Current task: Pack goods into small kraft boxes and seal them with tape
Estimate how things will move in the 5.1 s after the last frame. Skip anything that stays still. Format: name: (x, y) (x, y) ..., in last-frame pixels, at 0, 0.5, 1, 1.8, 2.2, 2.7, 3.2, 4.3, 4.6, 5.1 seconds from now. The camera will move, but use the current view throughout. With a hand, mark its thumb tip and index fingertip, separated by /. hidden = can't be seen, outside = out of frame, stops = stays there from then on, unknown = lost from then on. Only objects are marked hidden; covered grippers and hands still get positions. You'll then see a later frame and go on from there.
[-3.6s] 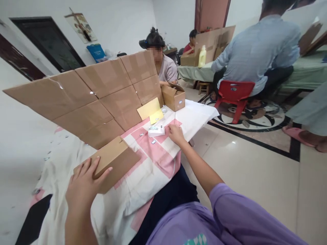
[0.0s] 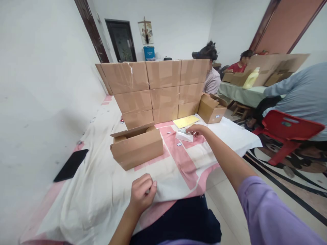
left hand: (154, 182)/(150, 195) (189, 153)/(184, 161) (192, 159)/(189, 160) stops
right hand: (185, 133)/(188, 133) (188, 130)/(190, 130) (184, 131)/(189, 133) (188, 133)/(190, 133) (187, 134)/(188, 133) (185, 133)/(188, 132) (185, 135)/(189, 134) (188, 132)/(189, 131) (191, 132)/(192, 131) (191, 131)/(194, 134)

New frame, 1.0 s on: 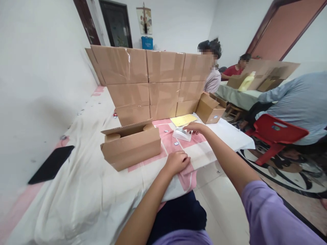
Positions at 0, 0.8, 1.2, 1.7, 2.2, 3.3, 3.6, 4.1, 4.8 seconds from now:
right hand: (182, 130)/(187, 132) (186, 133)/(188, 132) (185, 134)/(186, 133) (183, 133)/(186, 132) (183, 134)/(188, 134) (186, 131)/(188, 130) (190, 132)/(191, 131) (190, 131)/(192, 134) (192, 134)/(197, 133)

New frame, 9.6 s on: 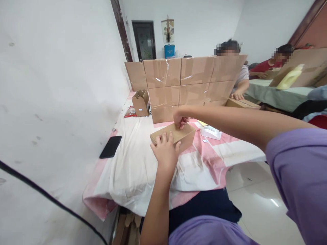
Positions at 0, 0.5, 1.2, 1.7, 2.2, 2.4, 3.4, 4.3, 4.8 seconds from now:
small kraft box: (174, 137) (174, 137) (177, 140) (176, 140) (175, 141) (175, 141) (167, 142) stops
small blue-and-white label sticker: (205, 140) (205, 140) (205, 140) (205, 140) (204, 141) (203, 141) (193, 138) stops
right hand: (169, 113)/(170, 114) (182, 129)/(188, 124) (182, 131)/(191, 132) (196, 128)/(194, 133) (207, 143)/(204, 141) (205, 140)/(204, 141) (194, 139)/(192, 142) (196, 133)/(192, 142) (195, 134)/(194, 143)

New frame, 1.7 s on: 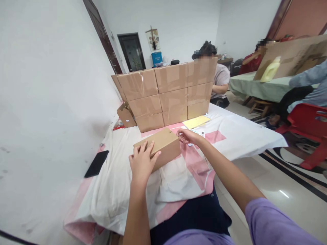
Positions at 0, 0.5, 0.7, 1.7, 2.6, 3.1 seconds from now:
small blue-and-white label sticker: (190, 144) (189, 144) (187, 144) (175, 144) stops
left hand: (158, 151)/(153, 143) (158, 151)/(153, 143) (158, 152)/(153, 143) (152, 155)/(148, 144) stops
right hand: (177, 134)/(177, 138) (192, 146)/(189, 144) (190, 143)/(189, 145) (176, 145)/(175, 148) (177, 139)/(175, 148) (177, 140)/(177, 149)

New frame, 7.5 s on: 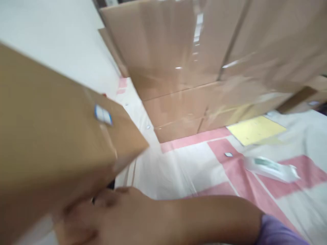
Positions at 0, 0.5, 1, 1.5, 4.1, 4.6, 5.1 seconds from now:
small kraft box: hidden (211, 206) (208, 208) (212, 214) (213, 217) (205, 218) (205, 218)
red snack packet: hidden hidden outside (220, 214) stops

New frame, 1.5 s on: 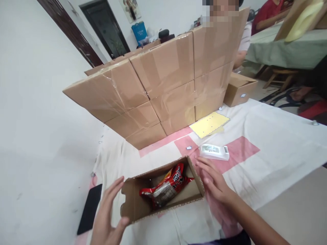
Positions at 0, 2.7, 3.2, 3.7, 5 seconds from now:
small kraft box: (162, 191) (159, 191) (154, 193) stops
right hand: (203, 179)/(195, 163) (182, 184)/(176, 178) (216, 176)/(209, 169) (225, 146)/(219, 145) (216, 139)/(222, 140)

